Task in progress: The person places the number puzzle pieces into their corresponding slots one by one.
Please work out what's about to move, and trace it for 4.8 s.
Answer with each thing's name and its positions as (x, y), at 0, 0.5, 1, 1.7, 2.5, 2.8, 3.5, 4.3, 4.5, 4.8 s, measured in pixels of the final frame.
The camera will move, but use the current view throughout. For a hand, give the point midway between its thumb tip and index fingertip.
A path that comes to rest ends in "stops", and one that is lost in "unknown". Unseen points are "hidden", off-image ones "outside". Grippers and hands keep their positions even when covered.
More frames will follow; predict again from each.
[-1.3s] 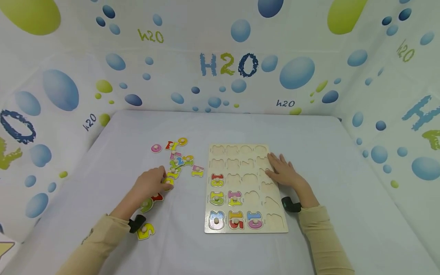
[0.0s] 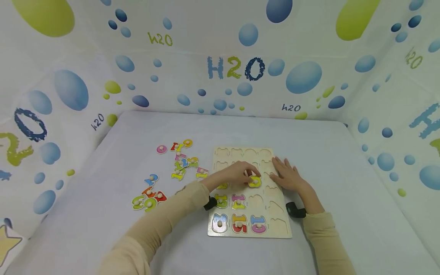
pink and yellow number 17 puzzle piece: (202, 173) (202, 173) (202, 173) (202, 173) (203, 172) (204, 173) (224, 164) stops
left hand: (251, 179) (253, 183) (251, 183) (202, 172) (197, 172) (199, 169) (221, 164) (224, 169) (220, 172) (211, 169)

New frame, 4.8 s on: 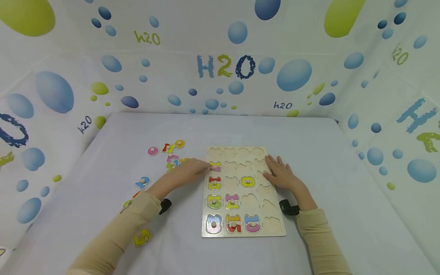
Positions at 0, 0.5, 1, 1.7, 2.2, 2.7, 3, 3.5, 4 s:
green and orange number 16 puzzle piece: (185, 160) (185, 160) (186, 164) (186, 164) (187, 162) (186, 178) (189, 179) (189, 186) (204, 156)
left hand: (204, 170) (179, 160) (180, 165) (178, 165) (179, 159) (186, 167) (184, 178) (183, 186) (197, 153)

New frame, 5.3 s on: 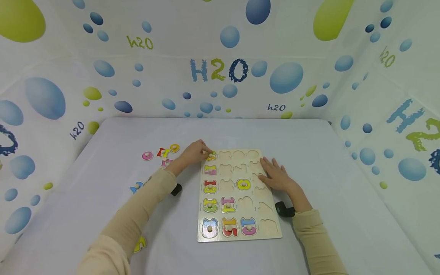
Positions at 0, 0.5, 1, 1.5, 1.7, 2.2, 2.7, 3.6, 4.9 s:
orange number 9 puzzle piece: (174, 148) (174, 148) (175, 147) (176, 146) (178, 145) (216, 144) (243, 183) (246, 202) (245, 202)
left hand: (205, 154) (188, 150) (171, 146) (172, 147) (175, 146) (209, 144) (238, 180) (244, 200) (227, 207)

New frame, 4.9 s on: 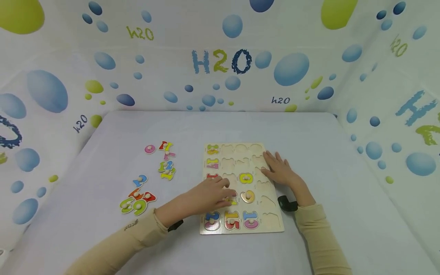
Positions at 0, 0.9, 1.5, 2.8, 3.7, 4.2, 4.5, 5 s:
green number 6 puzzle piece: (140, 206) (140, 206) (137, 204) (214, 145) (238, 153) (239, 154) (239, 154) (242, 149)
left hand: (229, 202) (145, 197) (140, 201) (209, 141) (237, 146) (235, 156) (234, 154) (236, 148)

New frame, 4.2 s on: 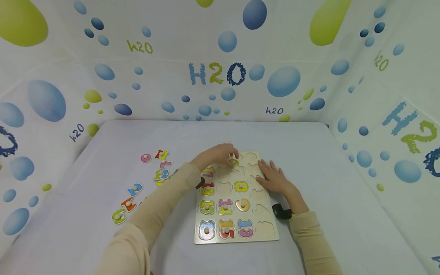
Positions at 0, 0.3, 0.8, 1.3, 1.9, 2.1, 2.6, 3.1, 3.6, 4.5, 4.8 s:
green and blue number 12 puzzle piece: (162, 173) (162, 173) (162, 173) (162, 173) (162, 173) (162, 173) (162, 173) (163, 173) (166, 174) (225, 169) (224, 170)
left hand: (231, 163) (229, 161) (231, 155) (231, 155) (227, 162) (206, 164) (147, 175) (156, 175) (158, 172) (223, 164) (224, 166)

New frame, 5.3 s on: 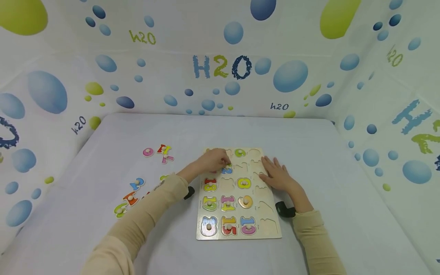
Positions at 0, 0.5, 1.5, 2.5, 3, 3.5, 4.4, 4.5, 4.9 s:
yellow and green number 13 puzzle piece: (164, 179) (164, 179) (166, 182) (184, 181) (210, 166) (227, 180) stops
left hand: (223, 165) (219, 174) (160, 182) (180, 179) (206, 164) (225, 175) (224, 182) (224, 183) (217, 188)

